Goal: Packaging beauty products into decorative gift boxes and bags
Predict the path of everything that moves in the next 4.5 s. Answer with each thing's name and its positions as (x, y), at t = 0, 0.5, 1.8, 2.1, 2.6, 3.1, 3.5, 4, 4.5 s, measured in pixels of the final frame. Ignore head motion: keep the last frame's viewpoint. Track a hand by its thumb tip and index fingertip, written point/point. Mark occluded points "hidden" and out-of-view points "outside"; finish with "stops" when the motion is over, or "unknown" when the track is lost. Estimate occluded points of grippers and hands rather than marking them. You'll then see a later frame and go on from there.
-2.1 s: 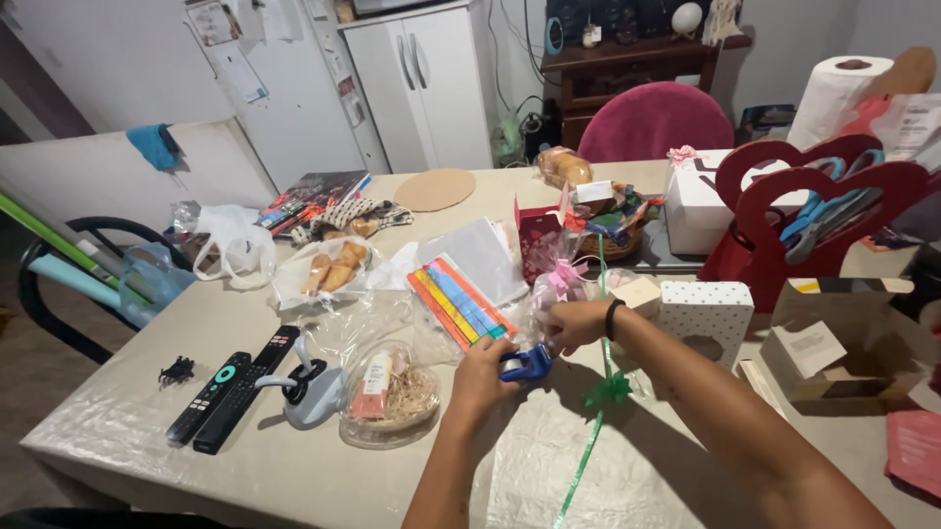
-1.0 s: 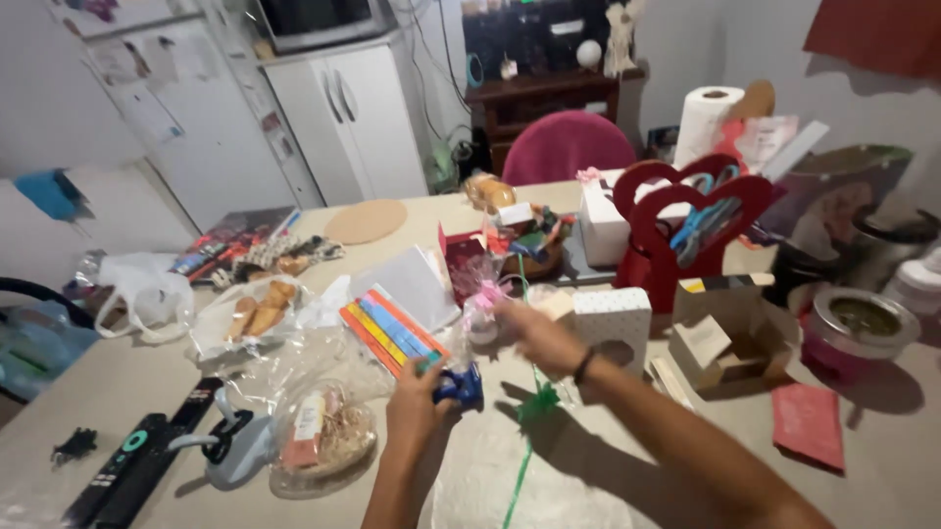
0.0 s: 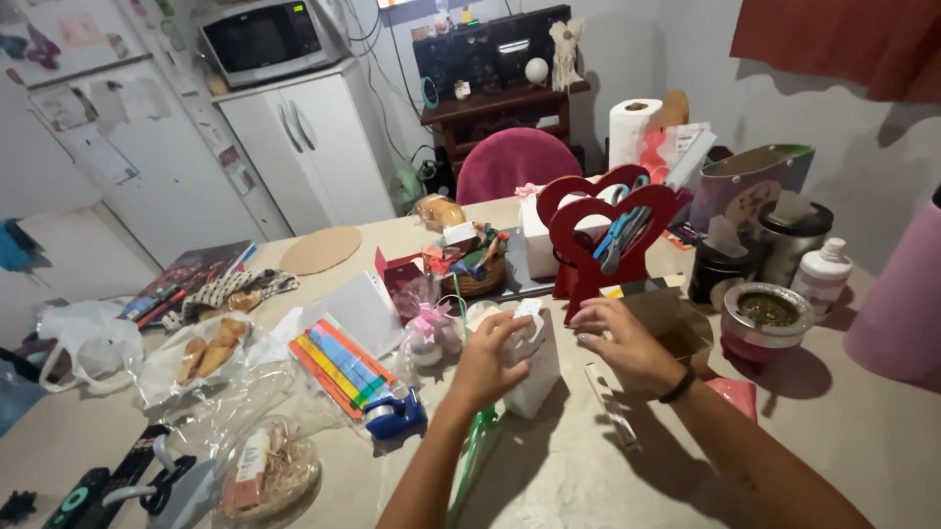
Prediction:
white polka-dot gift box: (532, 360) (533, 365) (543, 371) stops
left hand: (526, 369)/(533, 323) (536, 349)/(534, 330) (523, 362)/(534, 343) (519, 359)/(535, 345) (533, 360)/(535, 355) stops
right hand: (580, 340)/(573, 319) (561, 329)/(551, 285) (568, 343)/(566, 277) (569, 344)/(567, 277) (577, 340)/(566, 306) (570, 352)/(557, 346) (569, 358)/(560, 322) (562, 356)/(560, 325) (560, 356)/(562, 326)

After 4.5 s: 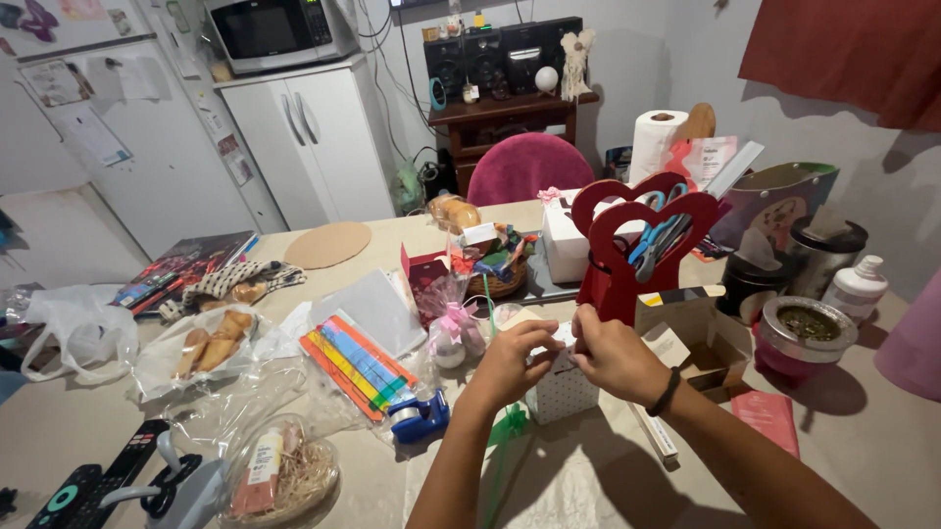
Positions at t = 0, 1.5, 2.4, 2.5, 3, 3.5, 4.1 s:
left hand: (553, 362)/(557, 355) (554, 361)/(558, 356) (552, 360)/(557, 355) (554, 359)/(558, 355) (554, 356)/(560, 351) (520, 347)/(539, 333) (548, 394)/(540, 333)
right hand: (575, 361)/(579, 331) (579, 361)/(574, 335) (571, 349)/(574, 335) (569, 349)/(573, 335) (599, 349)/(630, 315) (601, 418)/(599, 341) (548, 416)/(544, 323)

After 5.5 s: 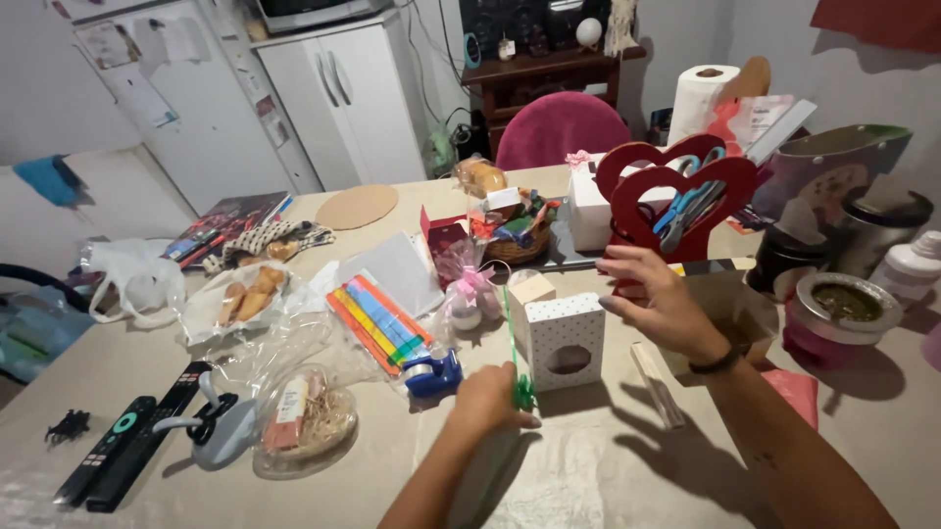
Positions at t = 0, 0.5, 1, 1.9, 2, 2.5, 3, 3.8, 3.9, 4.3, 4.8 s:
green ribbon bow: (522, 392) (495, 376) (534, 380) (547, 377) (547, 373) (551, 356) (545, 347) (538, 336) (540, 334) (549, 320) (543, 331)
left hand: (536, 425)/(509, 381) (507, 393)/(494, 377) (545, 399)/(533, 386) (552, 394)/(550, 383) (547, 386)/(551, 385) (549, 346)/(546, 343) (510, 341)/(509, 339) (507, 295)/(504, 298) (505, 293)/(501, 299) (493, 301)/(491, 306) (502, 302)/(498, 307)
right hand: (603, 302)/(598, 262) (554, 394)/(541, 368) (537, 390)/(534, 372) (559, 376)/(549, 372) (559, 372)/(551, 365) (557, 366)/(551, 349) (610, 332)/(603, 330) (603, 333)/(604, 330) (609, 335)/(610, 331) (618, 320)/(619, 319) (594, 292)/(590, 276)

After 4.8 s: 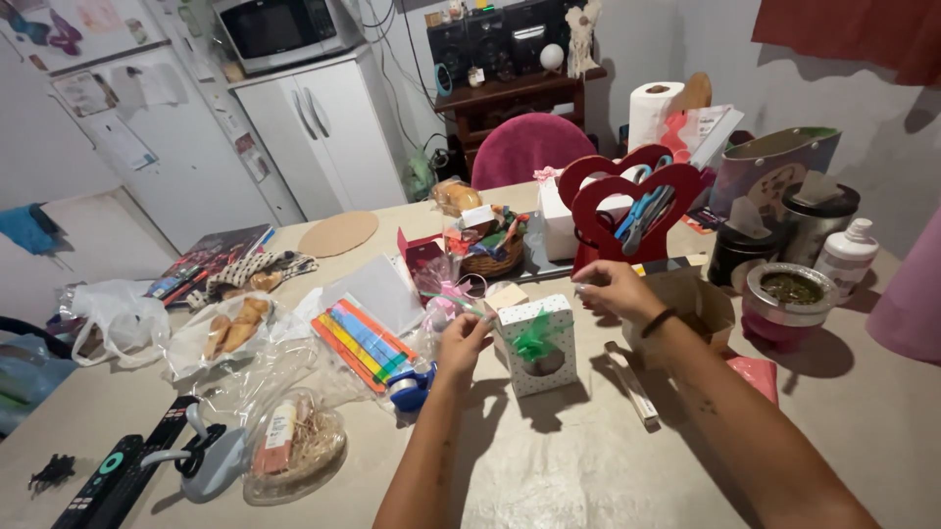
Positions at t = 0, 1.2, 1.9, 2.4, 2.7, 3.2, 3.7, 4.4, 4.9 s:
left hand: (492, 317)/(488, 322) (529, 314)/(527, 307) (527, 307)/(528, 302) (530, 313)/(530, 305) (531, 312)/(532, 305) (531, 308)/(528, 314) (533, 304)/(528, 310) (528, 308)/(525, 311) (509, 315)/(510, 316)
right hand: (579, 300)/(574, 285) (542, 310)/(544, 287) (538, 305)/(538, 284) (542, 307)/(547, 292) (540, 306)/(546, 291) (539, 310)/(538, 309) (543, 307)/(541, 306) (539, 312)/(539, 314) (548, 299)/(552, 309)

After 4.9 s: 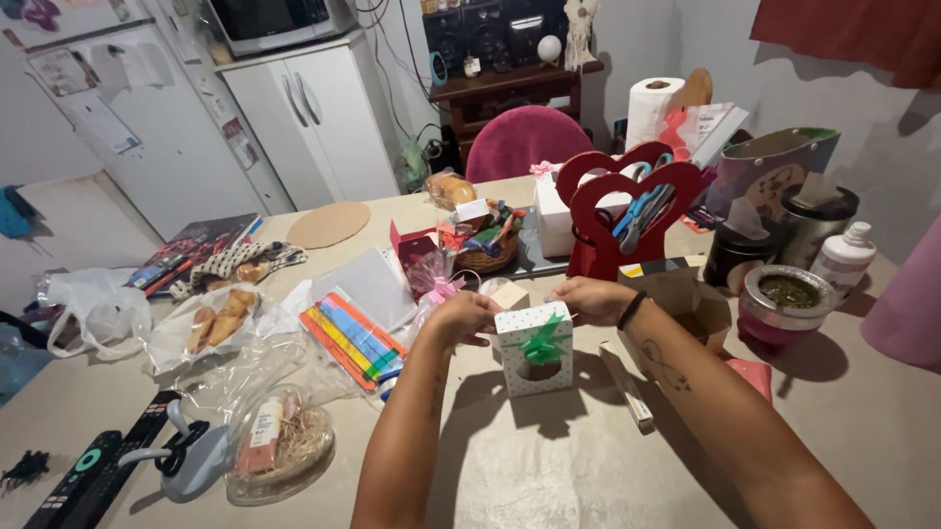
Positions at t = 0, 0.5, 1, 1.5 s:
green ribbon bow: (541, 345) (541, 341) (532, 344) (522, 349)
left hand: (501, 317)/(502, 317) (498, 316)/(496, 319) (486, 315)/(485, 318) (490, 305)/(486, 308)
right hand: (541, 300)/(544, 311) (560, 298)/(566, 309) (570, 318)/(565, 325) (566, 338)/(576, 351)

